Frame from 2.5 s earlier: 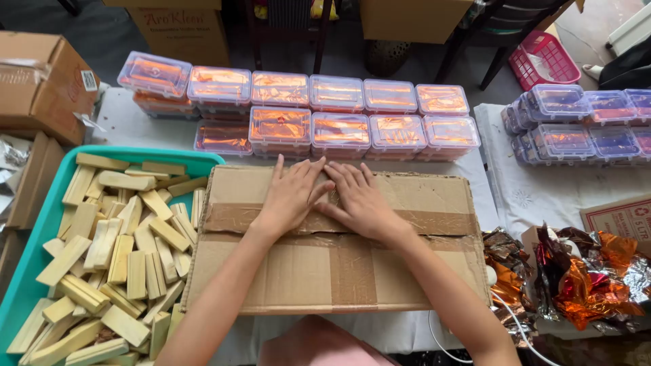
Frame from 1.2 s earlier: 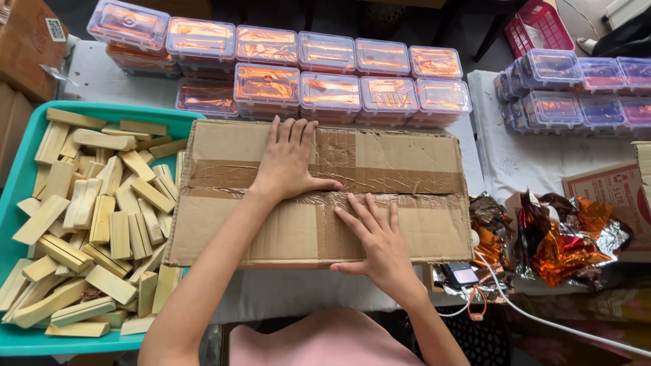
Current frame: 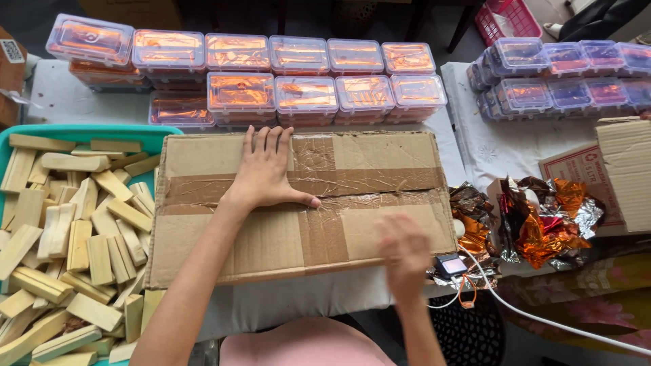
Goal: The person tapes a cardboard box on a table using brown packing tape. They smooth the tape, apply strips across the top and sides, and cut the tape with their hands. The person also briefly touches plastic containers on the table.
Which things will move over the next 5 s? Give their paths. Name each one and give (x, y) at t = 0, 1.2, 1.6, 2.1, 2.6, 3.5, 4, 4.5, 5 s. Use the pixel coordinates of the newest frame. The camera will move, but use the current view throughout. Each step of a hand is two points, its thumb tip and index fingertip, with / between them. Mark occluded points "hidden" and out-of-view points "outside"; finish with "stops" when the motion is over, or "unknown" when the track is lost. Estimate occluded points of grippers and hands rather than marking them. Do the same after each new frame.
left hand: (316, 212)/(284, 129) (315, 213)/(286, 129) (314, 214)/(285, 131) (316, 211)/(286, 130) (342, 281)/(329, 223) (259, 105)/(242, 104) (272, 114)/(266, 99) (238, 77)/(235, 78) (259, 93)/(258, 83)
right hand: (377, 238)/(382, 221) (513, 182)/(509, 179) (452, 184)/(468, 164) (306, 164)/(308, 133) (303, 167)/(306, 138) (284, 194)/(301, 139) stops

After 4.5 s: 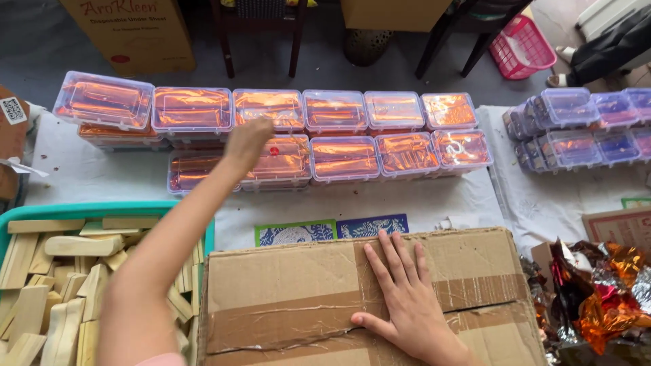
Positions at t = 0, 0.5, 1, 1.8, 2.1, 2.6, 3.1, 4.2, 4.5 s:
left hand: (269, 132)/(266, 133) (293, 150)/(293, 140) (286, 152)/(288, 145) (102, 173)/(95, 176) (38, 208)/(24, 199) outside/(415, 365) outside outside/(371, 325) outside
right hand: (350, 317)/(371, 244) (348, 315)/(369, 241) (349, 314)/(369, 240) (350, 307)/(370, 238) (352, 306)/(371, 242) (364, 288)/(373, 238) (360, 274)/(361, 226) (385, 334)/(390, 272) (386, 338)/(390, 274)

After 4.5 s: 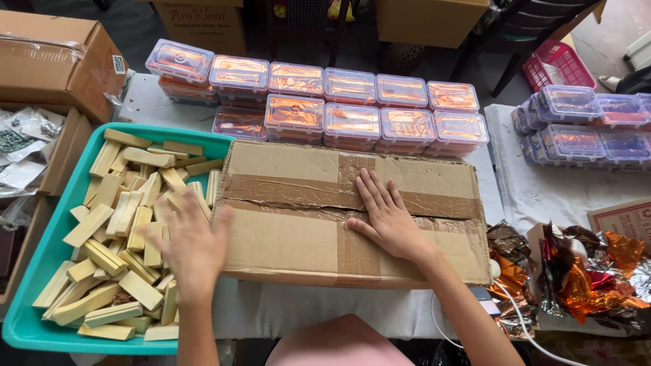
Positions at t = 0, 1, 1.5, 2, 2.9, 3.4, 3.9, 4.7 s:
left hand: (226, 208)/(181, 186) (380, 294)/(351, 201) (364, 241)/(330, 176) (364, 240)/(335, 177) (360, 266)/(345, 191) (368, 293)/(359, 212) (364, 293)/(361, 213) (372, 292)/(365, 219)
right hand: (350, 222)/(360, 176) (353, 220)/(360, 177) (350, 221)/(360, 175) (349, 222)/(358, 175) (349, 221)/(356, 177) (355, 182)/(356, 163) (334, 167)/(349, 155) (351, 206)/(355, 167)

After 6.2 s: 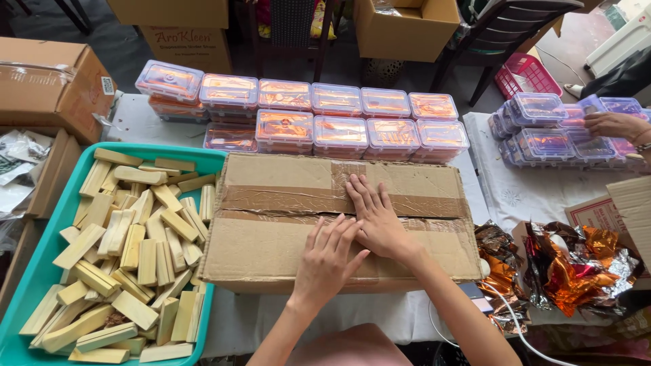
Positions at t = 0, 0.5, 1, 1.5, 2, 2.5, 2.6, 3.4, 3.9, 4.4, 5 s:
left hand: (366, 251)/(357, 220) (310, 265)/(297, 234) (300, 227)/(283, 187) (300, 230)/(285, 190) (299, 228)/(283, 188) (297, 228)/(282, 188) (297, 227)/(282, 188) (295, 228)/(282, 192) (369, 297)/(351, 216) (370, 297)/(361, 219) (371, 298)/(344, 210)
right hand: (348, 221)/(349, 183) (338, 223)/(354, 181) (337, 225)/(352, 183) (337, 225)/(354, 183) (337, 225)/(351, 183) (336, 225)/(348, 180) (335, 225)/(348, 181) (336, 226)/(349, 184) (347, 213)/(346, 186) (334, 182)/(334, 155) (334, 187)/(332, 156)

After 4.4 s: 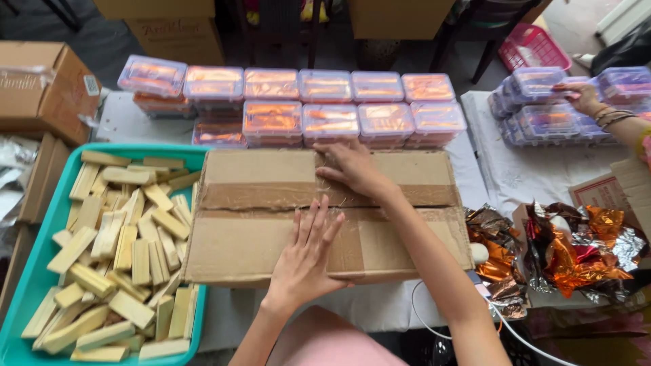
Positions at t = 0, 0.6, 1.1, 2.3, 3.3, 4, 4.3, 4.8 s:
left hand: (353, 288)/(339, 211) (354, 289)/(323, 203) (355, 288)/(322, 201) (346, 287)/(320, 204) (318, 175)/(305, 144) (320, 177)/(306, 145) (319, 175)/(306, 144) (316, 168)/(309, 143)
right hand: (317, 172)/(317, 144) (317, 178)/(314, 146) (320, 195)/(320, 156) (329, 226)/(333, 178) (286, 239)/(288, 188) (415, 174)/(448, 141) (397, 180)/(418, 144) (336, 183)/(345, 149)

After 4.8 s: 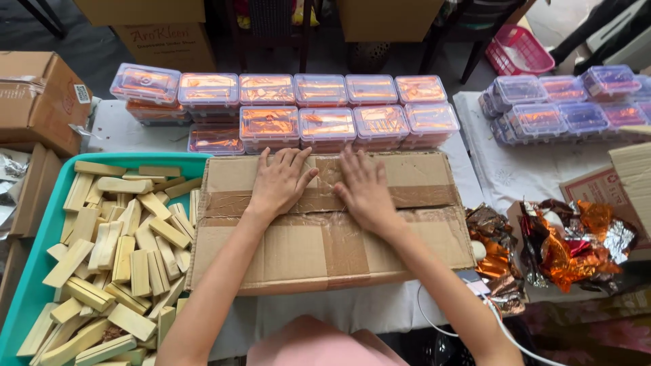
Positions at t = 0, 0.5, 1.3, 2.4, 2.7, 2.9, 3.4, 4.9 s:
roll of brown packing tape: hidden hidden outside (188, 178) (187, 184) (149, 172) (289, 136) (336, 163)
left hand: (316, 172)/(307, 148) (362, 290)/(326, 217) (329, 233)/(298, 182) (201, 185)/(156, 168) (197, 194)/(172, 187) (163, 185)/(133, 187) (308, 168)/(278, 142) (312, 177)/(313, 177)
right hand: (337, 186)/(344, 152) (334, 188)/(337, 156) (334, 210)/(330, 173) (326, 236)/(330, 183) (324, 236)/(329, 183) (325, 234)/(330, 183) (327, 206)/(337, 180) (325, 201)/(329, 189)

